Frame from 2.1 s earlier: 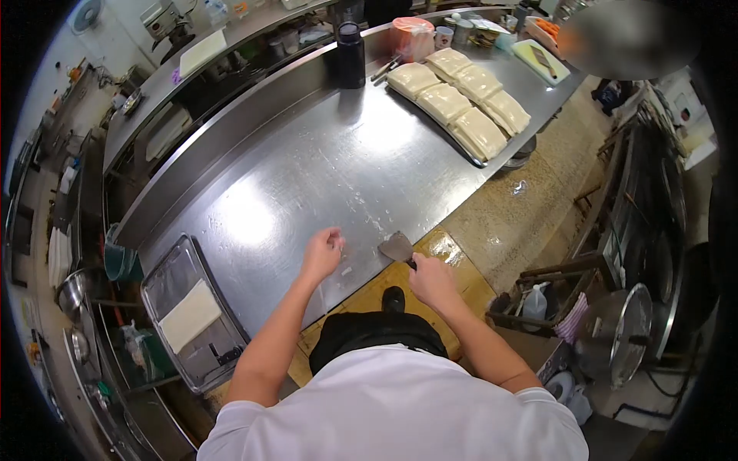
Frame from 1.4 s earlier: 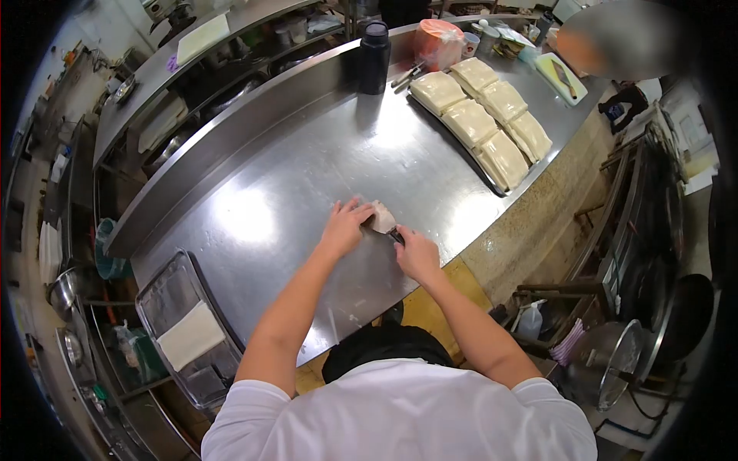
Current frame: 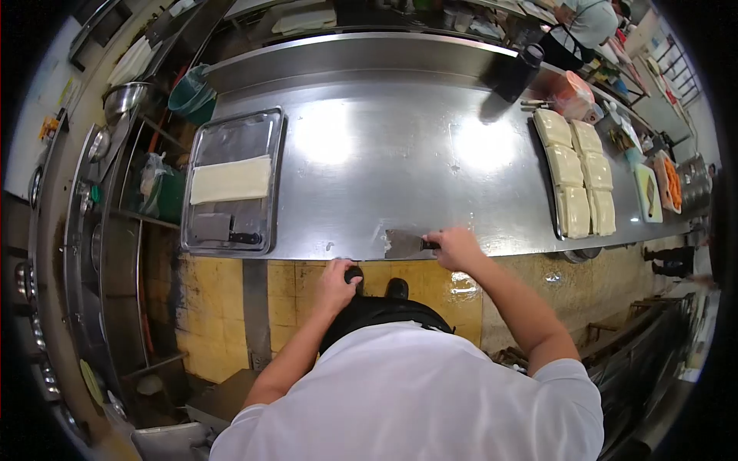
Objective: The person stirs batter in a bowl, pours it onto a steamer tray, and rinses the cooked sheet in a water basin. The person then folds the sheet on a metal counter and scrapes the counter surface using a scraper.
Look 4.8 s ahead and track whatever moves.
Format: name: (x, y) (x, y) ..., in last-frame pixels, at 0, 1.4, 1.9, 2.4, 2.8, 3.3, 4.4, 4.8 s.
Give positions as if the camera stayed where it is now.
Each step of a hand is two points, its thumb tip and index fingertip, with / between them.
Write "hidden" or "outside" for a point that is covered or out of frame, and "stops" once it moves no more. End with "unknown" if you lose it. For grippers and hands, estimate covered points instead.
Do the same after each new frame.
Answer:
metal scraper with black handle: (411, 243) (375, 248) (369, 247) (344, 247) (409, 248) (385, 260) (351, 230) (436, 237)
left hand: (359, 278)/(350, 264) (351, 261)/(347, 256) (312, 257)/(311, 246) (330, 263)/(325, 239) (343, 261)/(328, 226) (350, 274)/(340, 244) (338, 246)/(327, 217) (334, 244)/(323, 208)
right hand: (437, 252)/(428, 239) (405, 247)/(393, 238) (394, 259)/(388, 244) (365, 261)/(361, 245) (435, 267)/(431, 249) (410, 275)/(405, 261) (370, 248)/(370, 232) (437, 265)/(449, 253)

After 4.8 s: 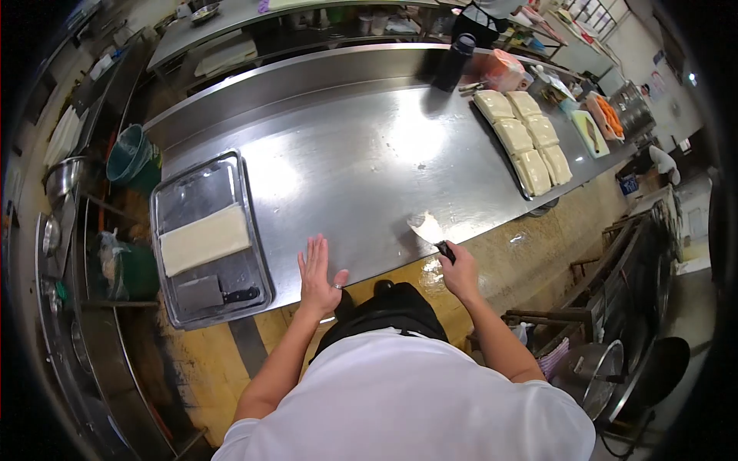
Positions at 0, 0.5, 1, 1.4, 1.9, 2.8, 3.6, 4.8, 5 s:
metal scraper with black handle: (432, 234) (443, 188) (429, 174) (441, 196) (403, 153) (325, 122) (270, 186) (291, 387) (282, 438)
left hand: (347, 271)/(323, 240) (369, 241)/(347, 213) (371, 226)/(349, 201) (359, 237)/(338, 213) (352, 244)/(329, 219) (363, 236)/(330, 224) (334, 312)/(303, 321) (302, 434)/(283, 446) (302, 451)/outside
right hand: (442, 258)/(448, 244) (464, 198)/(463, 187) (456, 169)/(448, 160) (461, 203)/(459, 191) (418, 159)/(416, 156) (348, 108)/(342, 110) (271, 158)/(265, 165) (305, 388)/(290, 389) (289, 438)/(275, 440)

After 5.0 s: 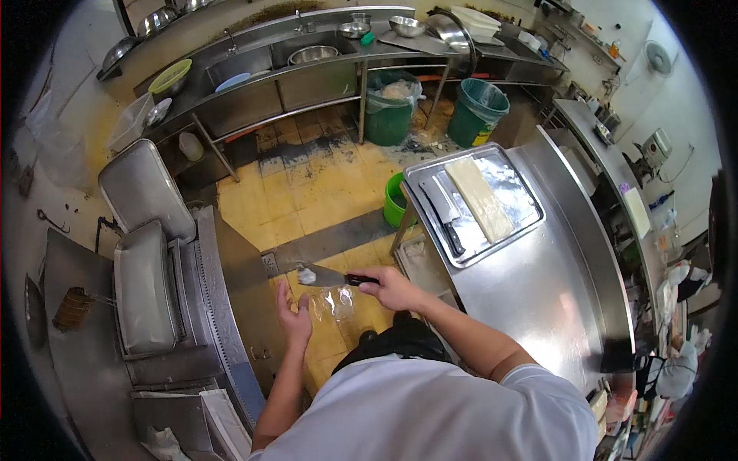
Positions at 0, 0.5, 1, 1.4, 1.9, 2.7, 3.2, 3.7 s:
metal scraper with black handle: (330, 278) (355, 164) (318, 184) (241, 232) (196, 289) (194, 288) (204, 297) (204, 297)
left hand: (303, 297)/(283, 281) (307, 280)/(288, 267) (274, 262)/(261, 256) (173, 297)/(172, 295) (154, 292)/(162, 292) (157, 311)/(159, 313) (160, 308)/(160, 312) (200, 336)/(197, 345)
right hand: (362, 290)/(352, 274) (369, 169)/(365, 175) (319, 186)/(321, 193) (246, 234)/(246, 228) (192, 282)/(194, 277) (184, 269)/(181, 272) (161, 276)/(164, 276) (119, 306)/(121, 307)

